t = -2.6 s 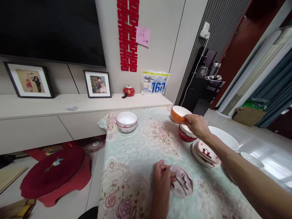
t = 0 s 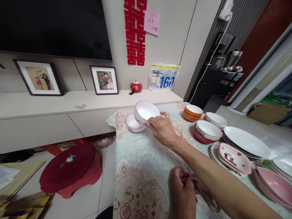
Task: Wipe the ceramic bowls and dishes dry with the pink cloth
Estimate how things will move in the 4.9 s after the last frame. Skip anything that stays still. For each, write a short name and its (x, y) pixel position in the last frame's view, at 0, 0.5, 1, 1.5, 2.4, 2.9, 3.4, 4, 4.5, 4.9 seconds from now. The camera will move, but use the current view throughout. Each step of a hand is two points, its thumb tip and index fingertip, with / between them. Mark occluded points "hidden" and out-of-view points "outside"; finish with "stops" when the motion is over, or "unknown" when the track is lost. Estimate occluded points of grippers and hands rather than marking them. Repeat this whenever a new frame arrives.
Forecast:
white floral bowl with red rim: (147, 113) (184, 152) (179, 157) (194, 169) (214, 207) (200, 176) (208, 183) (203, 193) (198, 180) (200, 191)
pale pink cloth: (205, 193) (205, 193) (198, 191) (227, 168) (213, 196) (209, 166) (210, 160) (208, 175) (204, 163) (207, 174)
left hand: (192, 176)/(186, 169) (181, 164)/(173, 154) (180, 166)/(174, 156) (195, 177)/(187, 162) (216, 201)/(204, 178) (214, 196)/(186, 162) (230, 215)/(192, 169) (210, 193)/(192, 168) (205, 188)/(181, 161) (212, 194)/(187, 163)
right hand: (148, 123)/(150, 126) (193, 171)/(194, 176) (207, 212)/(205, 205) (234, 176)/(226, 170) (222, 193)/(207, 180) (210, 167)/(208, 171) (214, 165)/(209, 150) (217, 175)/(205, 164) (205, 166)/(199, 161) (217, 175)/(206, 163)

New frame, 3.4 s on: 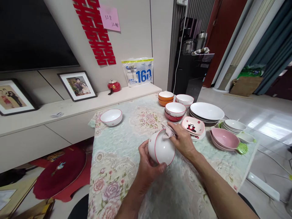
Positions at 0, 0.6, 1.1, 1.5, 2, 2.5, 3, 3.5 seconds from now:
white floral bowl with red rim: (162, 148) (158, 156) (157, 149) (157, 156) (149, 149) (150, 149) (150, 145) (149, 147)
pale pink cloth: (169, 131) (157, 141) (166, 136) (157, 141) (164, 145) (151, 144) (152, 156) (150, 148)
left hand: (166, 163)/(149, 141) (156, 152)/(150, 141) (153, 151)/(144, 138) (157, 153)/(148, 138) (144, 146)/(138, 138) (148, 148)/(141, 137) (145, 147)/(139, 136) (144, 146)/(138, 136)
right hand: (170, 134)/(166, 124) (162, 139)/(154, 133) (165, 137)/(163, 135) (164, 139)/(155, 132) (160, 147)/(163, 152) (156, 144)/(150, 139) (148, 158)/(142, 159) (155, 150)/(152, 151)

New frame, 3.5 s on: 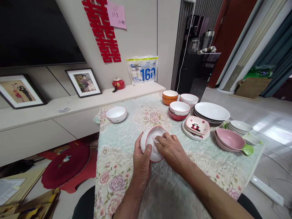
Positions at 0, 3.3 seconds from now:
white floral bowl with red rim: (154, 144) (166, 154)
pale pink cloth: (155, 145) (167, 135)
left hand: (150, 143)/(143, 133) (153, 144)/(161, 141)
right hand: (159, 147)/(156, 148) (171, 136)/(167, 133)

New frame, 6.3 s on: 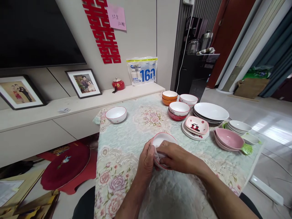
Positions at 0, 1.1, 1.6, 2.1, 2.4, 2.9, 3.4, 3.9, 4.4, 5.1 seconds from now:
white floral bowl with red rim: (164, 148) hidden (159, 148) (163, 146) (156, 147) (157, 144) (158, 147) (167, 147) (168, 147) (162, 148)
pale pink cloth: (159, 157) (161, 157) (165, 140) (167, 140) (164, 135) (148, 146) (159, 133) (164, 132) (167, 130) (164, 131)
right hand: (164, 159)/(158, 159) (171, 160)/(161, 163) (166, 134)/(162, 130) (168, 132)/(165, 130) (167, 131)/(163, 136) (155, 151)/(147, 146) (166, 134)/(160, 131) (170, 128)/(165, 129) (171, 128)/(167, 133) (168, 130)/(163, 130)

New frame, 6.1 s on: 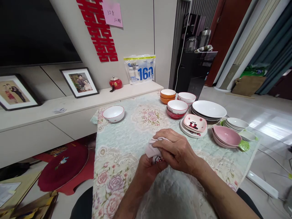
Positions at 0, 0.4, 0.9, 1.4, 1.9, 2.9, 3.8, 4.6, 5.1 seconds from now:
white floral bowl with red rim: (158, 155) (173, 157) (169, 150) (161, 147) (161, 145) (160, 142) hidden (168, 152) (165, 149)
pale pink cloth: (153, 149) (169, 146) (166, 134) (159, 136) (162, 133) (168, 128) (152, 152) (166, 135) (165, 136)
left hand: (168, 161)/(165, 160) (178, 172)/(176, 167) (170, 162)/(170, 155) (164, 157)/(163, 151) unknown
right hand: (163, 147)/(153, 147) (169, 137)/(174, 145) (169, 130)/(167, 132) (164, 134)/(157, 128) (151, 154)/(141, 149) (172, 133)/(165, 124) (159, 146)/(150, 145) (169, 130)/(164, 129) (168, 132)/(161, 131)

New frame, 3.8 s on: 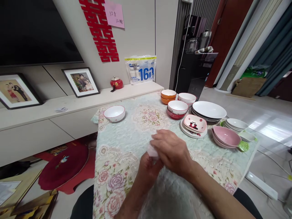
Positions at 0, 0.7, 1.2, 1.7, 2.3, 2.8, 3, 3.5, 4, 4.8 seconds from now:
white floral bowl with red rim: hidden (168, 151) (166, 149) (163, 152) (160, 134) (166, 148) (159, 136) (153, 140) (160, 141) (161, 148)
pale pink cloth: (153, 151) (167, 135) (165, 136) (160, 145) (163, 136) (165, 130) (150, 149) (157, 136) (167, 130) (161, 136)
left hand: (166, 157)/(165, 154) (170, 164)/(167, 154) (168, 160)/(165, 154) (167, 163)/(166, 153) (161, 154)/(162, 156) (167, 160)/(169, 154) (162, 156)/(160, 152) (156, 148)/(153, 135) (161, 154)/(161, 144) (164, 156)/(164, 150)
right hand: (159, 146)/(151, 144) (169, 129)/(164, 129) (168, 132)/(162, 131) (163, 139)/(158, 137) (152, 152)/(145, 151) (170, 129)/(165, 128) (154, 149)/(147, 147) (162, 137)/(162, 138) (171, 131)/(168, 131) (167, 135)/(160, 134)

